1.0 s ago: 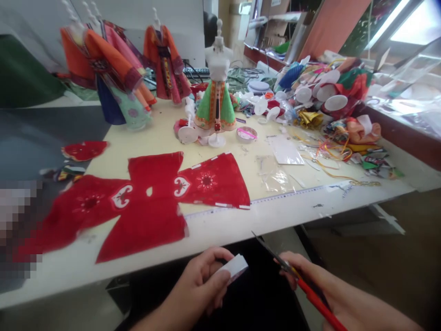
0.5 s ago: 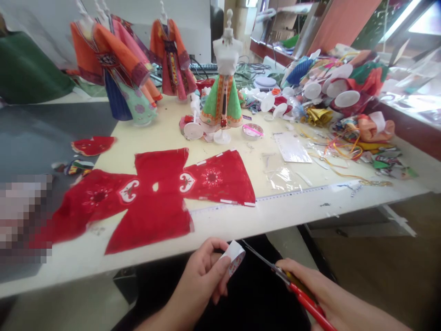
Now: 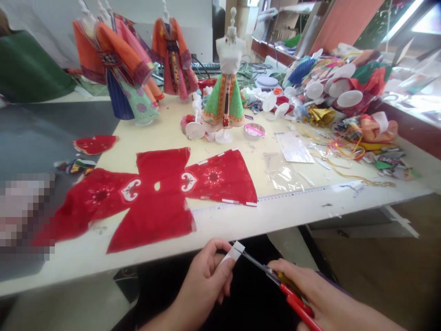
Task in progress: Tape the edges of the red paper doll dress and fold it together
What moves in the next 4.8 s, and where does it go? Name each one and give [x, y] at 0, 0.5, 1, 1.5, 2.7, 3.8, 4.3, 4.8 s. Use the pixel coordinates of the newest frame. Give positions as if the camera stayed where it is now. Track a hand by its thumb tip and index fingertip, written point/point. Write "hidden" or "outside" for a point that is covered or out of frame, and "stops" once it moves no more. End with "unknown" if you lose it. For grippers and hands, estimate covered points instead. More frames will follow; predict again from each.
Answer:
red and yellow scissors: [280, 281] [276, 278] [276, 278] [279, 279] hidden [253, 245] [282, 190] [284, 181]
white tape roll: [229, 260] [227, 260] [228, 259] [229, 260] [94, 193] [98, 195] stops
small white tape piece: hidden hidden hidden hidden hidden hidden [202, 195] [195, 181]
left hand: [237, 252]/[233, 255] [238, 253]/[233, 254] [237, 254]/[233, 256] [239, 257]/[235, 257] [118, 205]/[112, 182] [205, 235]/[203, 247] [195, 202]/[197, 203] [191, 180]/[195, 183]
right hand: outside/[266, 278] outside/[262, 275] [290, 323]/[263, 272] [291, 323]/[267, 275] unknown

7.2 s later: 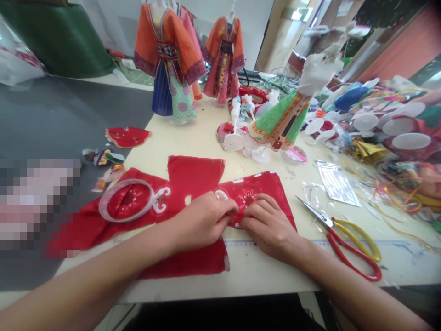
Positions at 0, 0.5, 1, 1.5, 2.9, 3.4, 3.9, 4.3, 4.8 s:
left hand: [230, 216]/[236, 219] [230, 216]/[236, 219] [231, 219]/[233, 228] [231, 230]/[230, 234] [233, 239]/[228, 238] [234, 240]/[230, 236] [236, 239]/[231, 235] [239, 236]/[231, 235] [228, 230]/[242, 215]
right hand: [248, 222]/[243, 227] [247, 223]/[242, 228] [247, 223]/[242, 229] [248, 221]/[243, 228] [250, 244]/[243, 233] [248, 242]/[239, 232] [249, 241]/[241, 232] [250, 243]/[244, 233] [266, 255]/[254, 244]

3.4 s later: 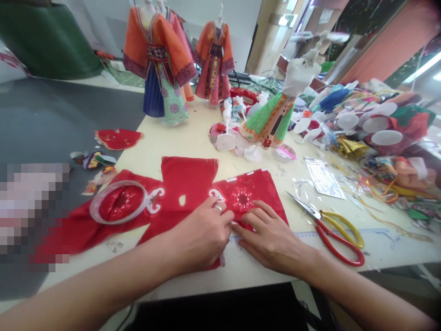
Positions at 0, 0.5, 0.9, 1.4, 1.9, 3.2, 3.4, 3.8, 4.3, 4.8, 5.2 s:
white tape roll: [119, 202] [119, 202] [119, 202] [119, 202] [119, 202] [122, 202] [121, 201] [124, 197] [69, 190] [176, 176] [194, 154]
left hand: [229, 236]/[225, 233] [230, 234]/[226, 231] [233, 232]/[226, 231] [222, 226]/[235, 211] [214, 275]/[220, 251] [124, 225]/[114, 203] [110, 222]/[106, 206] [129, 217]/[131, 218] [73, 206]/[80, 204] [182, 186]/[185, 181] [201, 165]/[204, 166]
right hand: [242, 237]/[234, 228] [243, 236]/[236, 228] [244, 238]/[238, 229] [259, 248]/[248, 238] [256, 278]/[244, 271] [262, 267]/[250, 261] [262, 267]/[250, 263] [263, 267]/[250, 263] [265, 268]/[250, 267] [262, 254]/[250, 251] [223, 165]/[220, 164]

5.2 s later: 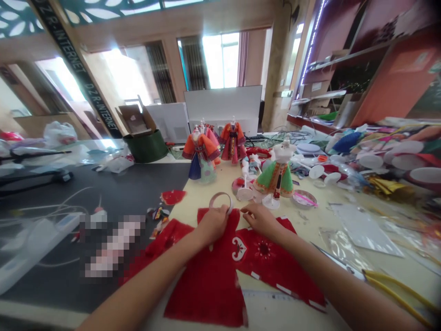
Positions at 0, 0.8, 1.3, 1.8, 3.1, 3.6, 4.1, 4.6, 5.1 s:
red and yellow scissors: [365, 277] [365, 277] [365, 277] [365, 277] [369, 280] [402, 284] [347, 290] [292, 296] [288, 295]
white tape roll: [220, 205] [219, 206] [222, 208] [227, 214] [224, 217] [226, 220] [222, 235] [222, 240] [224, 243]
left hand: [226, 215]/[228, 215] [224, 216]/[228, 214] [228, 216]/[231, 217] [231, 221]/[233, 212] [230, 219]/[226, 216] [232, 220]/[229, 220] [230, 234]/[229, 238] [231, 244]/[232, 249] [231, 248]/[233, 253]
right hand: [243, 214]/[241, 213] [236, 207]/[237, 204] [241, 202]/[237, 202] [240, 208]/[244, 215] [394, 306]/[379, 283] [414, 298]/[404, 274] unknown

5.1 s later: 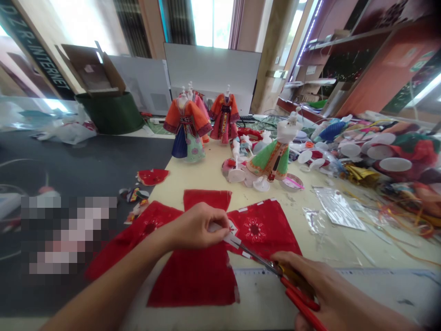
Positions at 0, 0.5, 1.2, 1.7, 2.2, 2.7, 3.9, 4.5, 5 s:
right hand: [303, 320]/[270, 263] [302, 320]/[270, 263] [298, 318]/[268, 263] [298, 307]/[267, 266] [295, 303]/[268, 267] [292, 300]/[270, 269] outside/[278, 259] outside/[272, 258] outside/[271, 257]

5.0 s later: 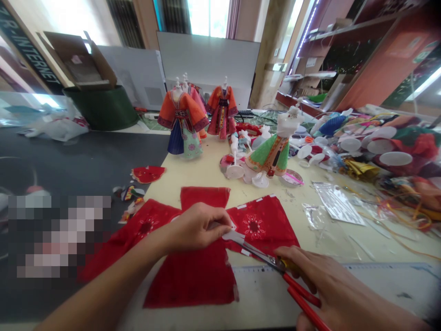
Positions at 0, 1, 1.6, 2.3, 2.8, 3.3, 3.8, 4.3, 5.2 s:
red and yellow scissors: [283, 268] [283, 269] [284, 270] [284, 271] [283, 266] [282, 264] [286, 264] [294, 253] [280, 261]
left hand: [229, 229]/[229, 234] [229, 231]/[230, 235] [230, 231]/[231, 235] [230, 232]/[232, 236] [231, 228]/[232, 230] [231, 228]/[230, 231] [234, 229]/[233, 233] [234, 221]/[232, 225] [238, 210]/[229, 216]
right hand: outside/[270, 254] [295, 306]/[271, 258] [299, 305]/[272, 262] [294, 297]/[273, 268] [295, 291]/[272, 257] [298, 310]/[278, 250] [297, 312]/[282, 247] [299, 296]/[291, 238] [278, 303]/[273, 245]

